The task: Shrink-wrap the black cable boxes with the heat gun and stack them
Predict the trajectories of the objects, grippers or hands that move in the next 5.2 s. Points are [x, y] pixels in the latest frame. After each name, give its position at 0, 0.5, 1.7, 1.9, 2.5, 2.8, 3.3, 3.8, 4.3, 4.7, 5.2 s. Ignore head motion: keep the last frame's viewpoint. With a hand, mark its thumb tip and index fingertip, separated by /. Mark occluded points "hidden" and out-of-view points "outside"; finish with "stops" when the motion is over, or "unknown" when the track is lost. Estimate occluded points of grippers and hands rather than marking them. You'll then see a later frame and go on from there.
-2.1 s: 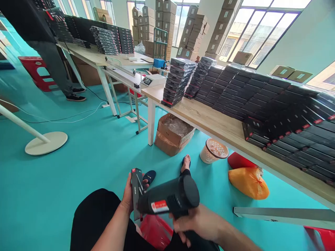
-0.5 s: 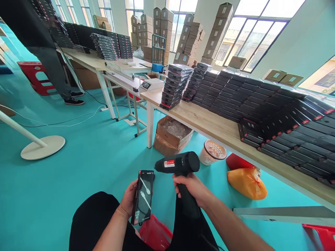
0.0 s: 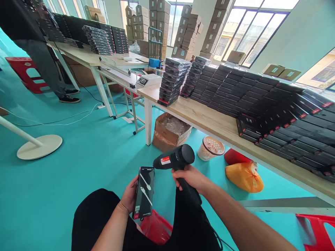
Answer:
black heat gun: [176, 159] [179, 187] [175, 169] [181, 160] [188, 187] [183, 191] [181, 220] [171, 196] [188, 203] [165, 200] [176, 167]
black cable box: [144, 192] [134, 186] [146, 189] [145, 190] [140, 186] [139, 185] [133, 187] [131, 190] [137, 188] [140, 185] [145, 180]
left hand: [141, 175]/[151, 177] [129, 178]/[133, 178] [145, 184]/[145, 177] [142, 182]/[143, 179] [135, 181]/[137, 177] [134, 181]/[136, 177] [125, 173]/[131, 179] [125, 182]/[127, 185] [133, 173]/[141, 173] [142, 177]/[145, 179] [147, 184]/[146, 177]
right hand: [173, 178]/[172, 176] [177, 210]/[174, 209] [176, 186]/[175, 183] [177, 176]/[176, 175] [190, 207]/[186, 205] [186, 207]/[182, 206] outside/[192, 244] [170, 219]/[171, 222] [195, 232]/[187, 228] [177, 224]/[178, 222] [176, 187]/[176, 184]

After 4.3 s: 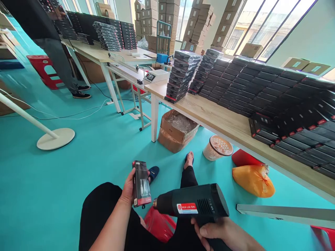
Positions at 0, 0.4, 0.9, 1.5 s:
black heat gun: [193, 203] [169, 199] [181, 166] [182, 168]
black cable box: [141, 184] [144, 181] [150, 176] [149, 185]
left hand: [138, 169]/[146, 169] [147, 173]/[149, 175] [152, 181]/[151, 173] [144, 176]/[146, 171]
right hand: [199, 234]/[192, 228] [181, 225]/[182, 222] [181, 186]/[181, 183] [185, 187]/[182, 184]

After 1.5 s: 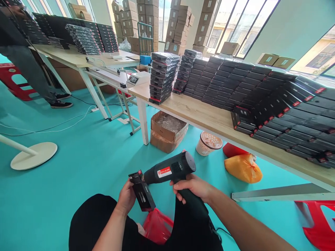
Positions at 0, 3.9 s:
black heat gun: [172, 169] [274, 187]
left hand: [137, 182]/[138, 177] [197, 179]/[198, 175]
right hand: [175, 188]/[173, 186] [275, 202]/[262, 203]

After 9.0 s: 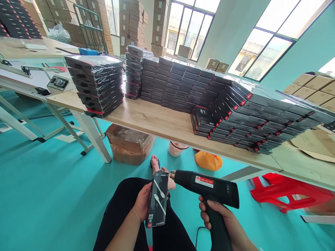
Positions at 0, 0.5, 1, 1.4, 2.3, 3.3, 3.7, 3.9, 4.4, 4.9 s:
black heat gun: [208, 187] [194, 178] [191, 201] [199, 185] [193, 189] [182, 228] [190, 215] [186, 194] [208, 208] [203, 206]
black cable box: [158, 199] [157, 200] [153, 194] [157, 195] [153, 193] [149, 188] [152, 187] [156, 194] [150, 182] [149, 180]
left hand: [155, 182]/[165, 183] [155, 182]/[164, 185] [150, 179]/[158, 176] [151, 180]/[158, 178] [149, 179]/[158, 176] [143, 178]/[151, 171] [145, 178]/[151, 174] [152, 180]/[158, 181] [141, 174]/[150, 170] [140, 175]/[148, 169]
right hand: [207, 198]/[200, 199] [190, 201]/[187, 200] [193, 227]/[194, 231] [192, 207]/[189, 204] [193, 214]/[190, 210] outside outside [184, 223]/[188, 227] [208, 232]/[201, 228] [197, 235]/[192, 239]

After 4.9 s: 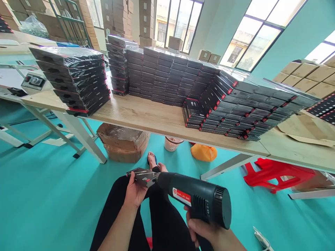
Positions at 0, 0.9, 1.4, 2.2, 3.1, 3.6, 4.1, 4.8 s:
black heat gun: [194, 195] [191, 203] [191, 195] [190, 182] [192, 202] [202, 199] [211, 196] [201, 181]
black cable box: [143, 176] [143, 177] [145, 180] [154, 191] [152, 188] [149, 187] [147, 189] [150, 197]
left hand: [134, 172]/[142, 166] [139, 175]/[144, 167] [140, 180]/[142, 176] [151, 185]/[153, 182] [146, 183]/[146, 181] [145, 181]/[144, 179] [142, 175]/[152, 175] [150, 178]/[160, 183]
right hand: [187, 223]/[184, 227] [196, 227]/[191, 228] unknown

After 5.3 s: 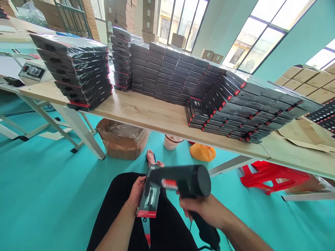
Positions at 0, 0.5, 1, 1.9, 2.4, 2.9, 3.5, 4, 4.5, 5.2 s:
black heat gun: [181, 181] [174, 203] [192, 181] [198, 183] [202, 191] [195, 188] [205, 195] [206, 187] [203, 186] [205, 191]
black cable box: [150, 193] [151, 189] [152, 186] [139, 172] [140, 175] [143, 175] [145, 176] [153, 181] [156, 182] [160, 180]
right hand: [183, 210]/[182, 210] [187, 222]/[191, 222] [198, 204]/[195, 200] [194, 207]/[190, 209] [204, 211]/[195, 208] [192, 204]/[187, 203] [209, 216]/[200, 214] [204, 204]/[199, 203] [208, 206]/[201, 204] [199, 215]/[197, 216]

